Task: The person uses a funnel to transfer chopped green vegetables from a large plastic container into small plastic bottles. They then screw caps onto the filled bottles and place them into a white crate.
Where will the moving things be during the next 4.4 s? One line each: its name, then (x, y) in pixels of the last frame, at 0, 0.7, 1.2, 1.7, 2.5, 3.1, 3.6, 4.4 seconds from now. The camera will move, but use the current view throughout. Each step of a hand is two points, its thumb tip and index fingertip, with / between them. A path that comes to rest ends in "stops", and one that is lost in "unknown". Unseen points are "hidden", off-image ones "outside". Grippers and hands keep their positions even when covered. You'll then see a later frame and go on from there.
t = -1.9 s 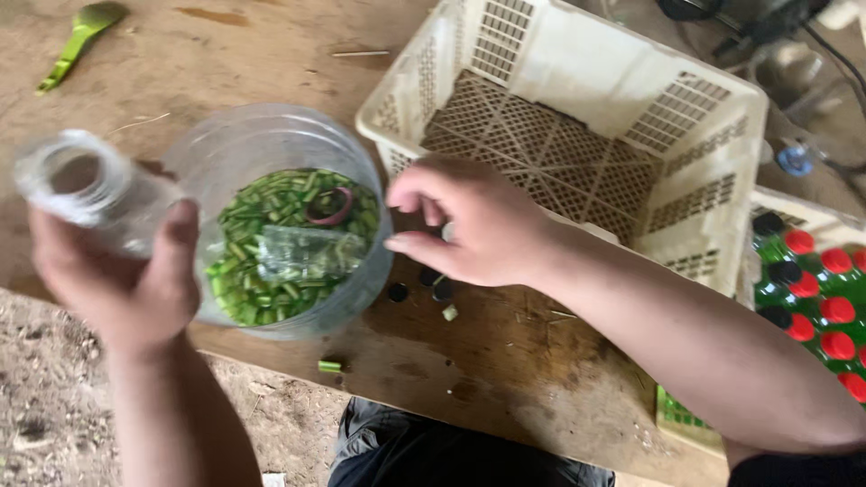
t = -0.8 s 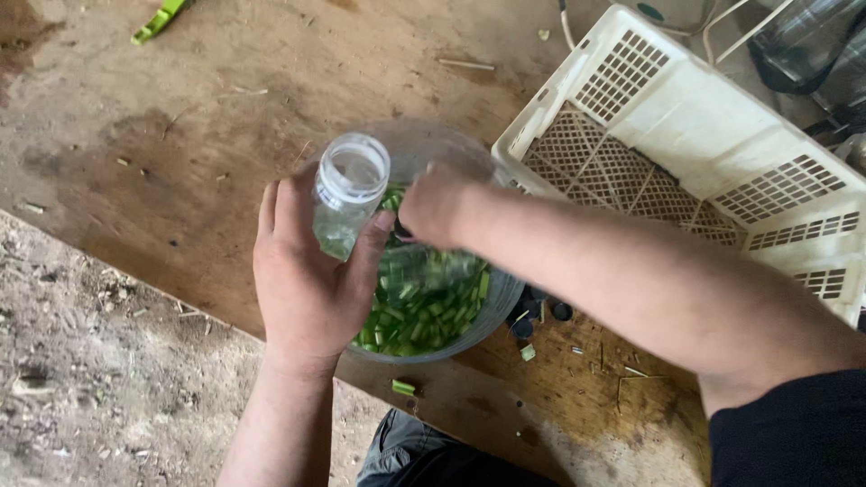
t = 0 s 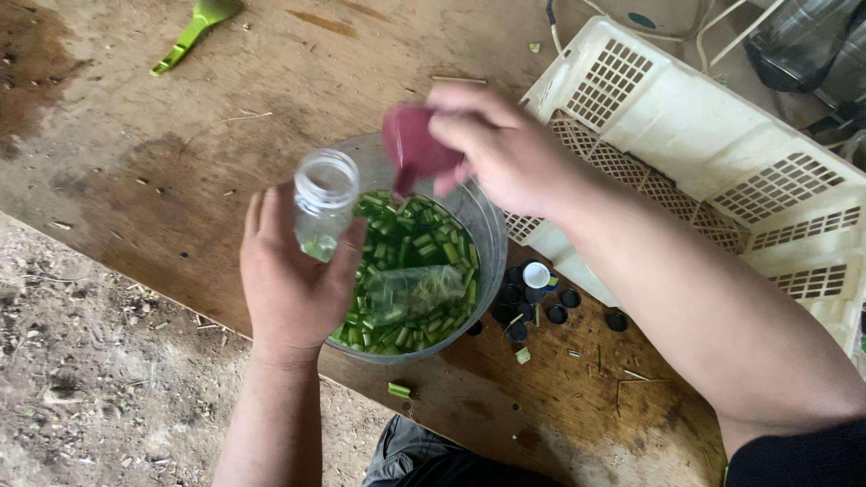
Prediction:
small clear plastic bottle: (322, 216) (323, 226) (333, 221) (322, 217) (293, 213) (322, 223) (315, 222) (329, 241)
maroon plastic funnel: (417, 143) (317, 137) (345, 144) (327, 133) (231, 129) (321, 134) (309, 132) (317, 161)
clear plastic scoop cup: (414, 294) (414, 294) hidden hidden (397, 251) (433, 252) (396, 310) (463, 180)
left hand: (354, 215)/(311, 177) (357, 220)/(312, 172) (357, 217)/(316, 171) (352, 213)/(306, 166) (332, 201)/(276, 155) (354, 214)/(309, 170) (350, 214)/(301, 170) (362, 231)/(326, 175)
right hand: (439, 127)/(421, 138) (422, 242)/(408, 209) (374, 249)/(369, 229) (386, 271)/(371, 267) (418, 250)/(395, 236) (443, 270)/(419, 257) (423, 336)/(373, 312) (460, 210)/(442, 136)

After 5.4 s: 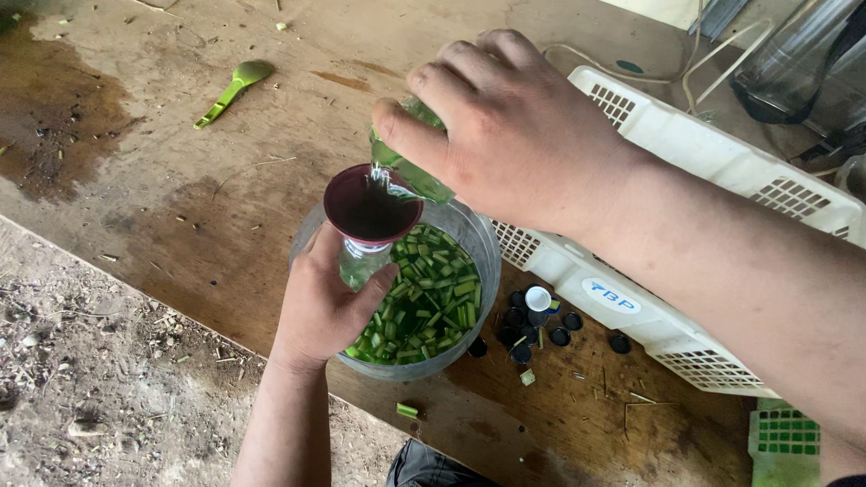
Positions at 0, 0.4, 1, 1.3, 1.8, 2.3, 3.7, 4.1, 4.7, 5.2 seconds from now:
maroon plastic funnel: (371, 206) (370, 207) (370, 210) (356, 203) (351, 194) (341, 185) (339, 182) (341, 182) (341, 181) (369, 194)
clear plastic scoop cup: (413, 153) (403, 149) (412, 141) (450, 162) (421, 244) (417, 243) (416, 250) (418, 252) (410, 256) hidden
left hand: (391, 270)/(371, 208) (391, 268)/(372, 207) (392, 269)/(375, 209) (388, 265)/(371, 210) (394, 259)/(371, 202) (393, 256)/(369, 204) (393, 253)/(366, 200) (394, 253)/(365, 201) (390, 247)/(354, 184) (391, 254)/(351, 183)
right hand: (422, 140)/(388, 108) (413, 127)/(381, 100) (419, 157)/(392, 92) (435, 196)/(435, 135) (423, 273)/(418, 219) (427, 276)/(422, 221) (432, 282)/(424, 226) (434, 283)/(425, 227) (435, 270)/(408, 237) (403, 260)/(391, 249)

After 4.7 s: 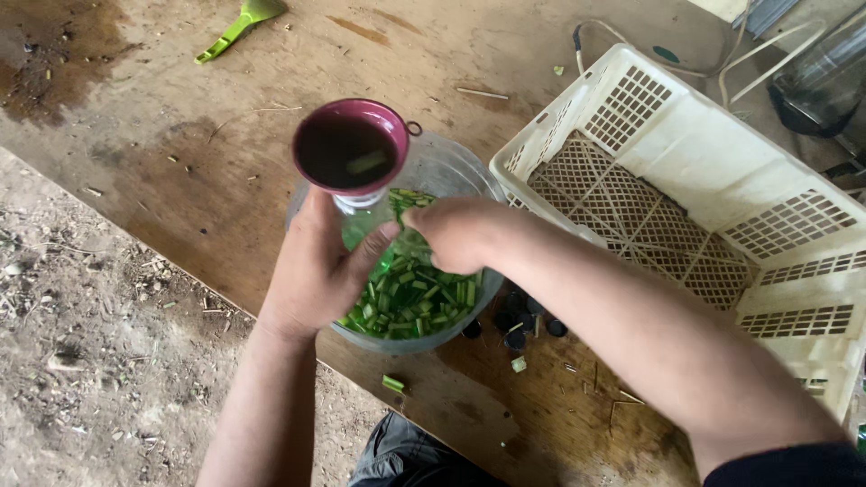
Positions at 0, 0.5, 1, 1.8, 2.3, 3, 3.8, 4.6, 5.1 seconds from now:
small clear plastic bottle: (367, 230) (362, 232) (360, 221) (355, 217) (362, 221) (382, 243) (382, 247) (385, 245) (392, 236)
maroon plastic funnel: (350, 149) (379, 167) (397, 159) (345, 139) (344, 146) (382, 175) (384, 180) (369, 171) (374, 157)
clear plastic scoop cup: (417, 237) hidden hidden (418, 275) (483, 201) (458, 119) (450, 111) (447, 181) (436, 191)
left hand: (397, 227)/(363, 154) (396, 234)/(361, 153) (394, 224)/(362, 169) (386, 208)/(346, 141) (388, 214)/(357, 149) (412, 243)/(391, 172) (409, 249)/(386, 173) (410, 238)/(385, 167) (415, 234)/(388, 157)
right hand: (441, 254)/(417, 217) (409, 239)/(398, 226) (422, 246)/(421, 235) (448, 288)/(396, 258) (479, 256)/(453, 174) (480, 164)/(451, 34) (477, 156)/(451, 18) (431, 220)/(445, 143) (431, 231)/(446, 158)

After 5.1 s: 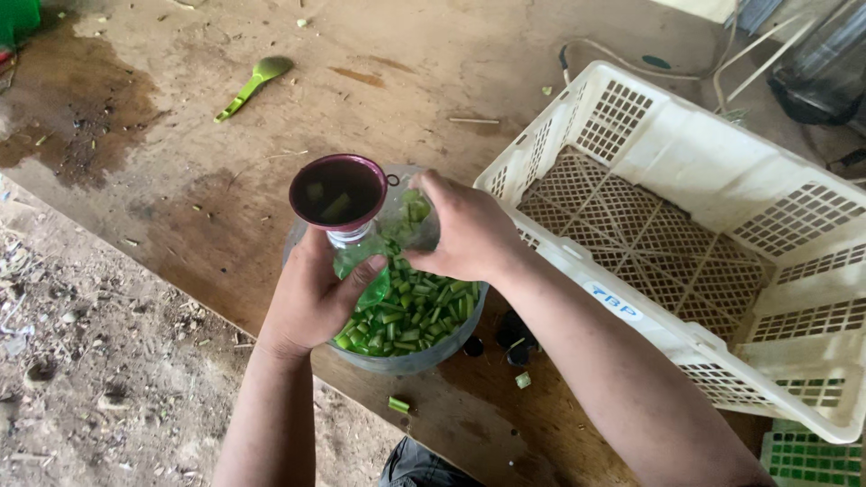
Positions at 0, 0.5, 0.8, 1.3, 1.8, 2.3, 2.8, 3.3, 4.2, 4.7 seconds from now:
left hand: (382, 260)/(352, 192) (381, 262)/(354, 210) (381, 262)/(352, 210) (380, 262)/(351, 208) (381, 260)/(351, 206) (382, 261)/(348, 197) (381, 264)/(347, 197) (380, 264)/(347, 205) (376, 261)/(347, 200) (385, 265)/(357, 208)

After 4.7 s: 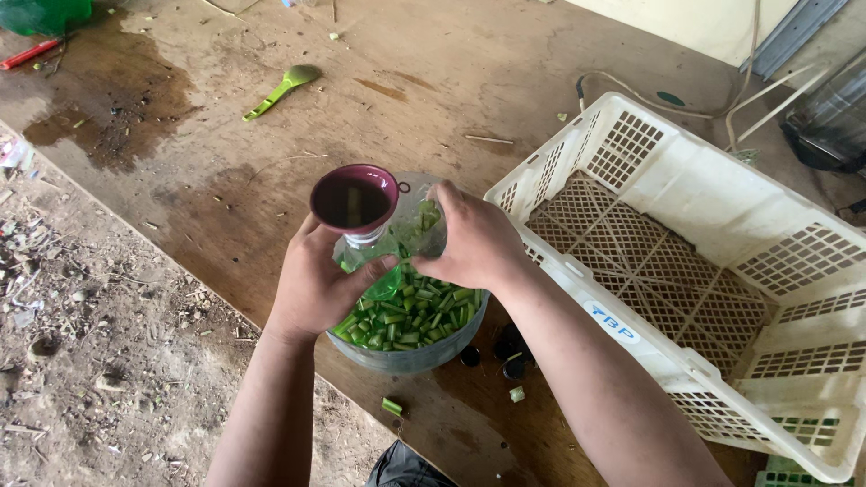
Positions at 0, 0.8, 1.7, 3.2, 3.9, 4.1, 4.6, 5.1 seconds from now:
left hand: (394, 261)/(373, 204) (383, 264)/(359, 213) (394, 277)/(376, 223) (398, 273)/(369, 226) (398, 273)/(369, 227) (397, 270)/(368, 225) (393, 264)/(367, 222) (392, 258)/(365, 217)
right hand: (419, 261)/(439, 197) (412, 262)/(436, 181) (416, 267)/(439, 185) (410, 264)/(440, 169) stops

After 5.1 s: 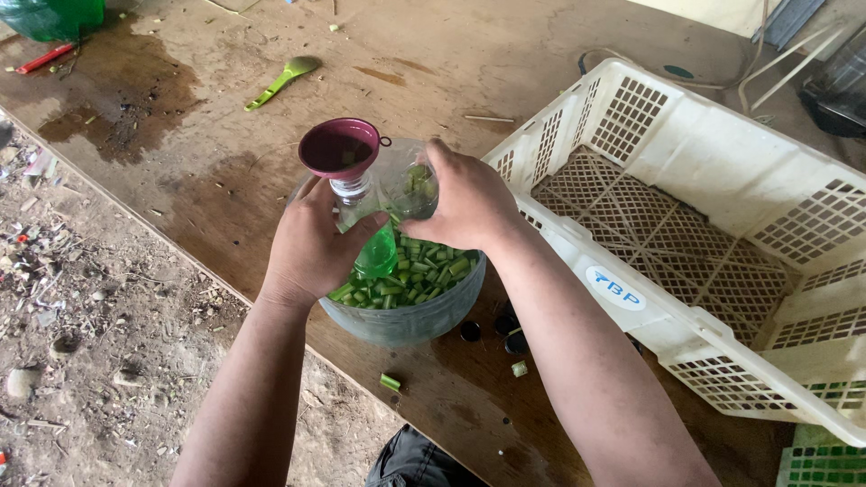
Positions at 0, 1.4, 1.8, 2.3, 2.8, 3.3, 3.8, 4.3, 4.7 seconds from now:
small clear plastic bottle: (365, 226) (368, 244) stops
maroon plastic funnel: (340, 149) (368, 169) (375, 170) (376, 172) (376, 172) (371, 171) stops
clear plastic scoop cup: (409, 183) (419, 119) (420, 115) (415, 116) (409, 110) (452, 106) (437, 178) (433, 190) (431, 191)
left hand: (384, 217)/(356, 177) (390, 238)/(365, 186) (394, 240)/(366, 187) (395, 241)/(368, 189) (395, 242)/(367, 193) (393, 239)/(371, 190) (395, 239)/(374, 185) stops
right hand: (407, 229)/(432, 141) (431, 149)/(403, 52) (440, 145)/(407, 52) (427, 138)/(401, 63) (427, 119)/(392, 57) (430, 147)/(459, 52) (417, 212)/(441, 146) (418, 229)/(438, 158) (419, 230)/(438, 157)

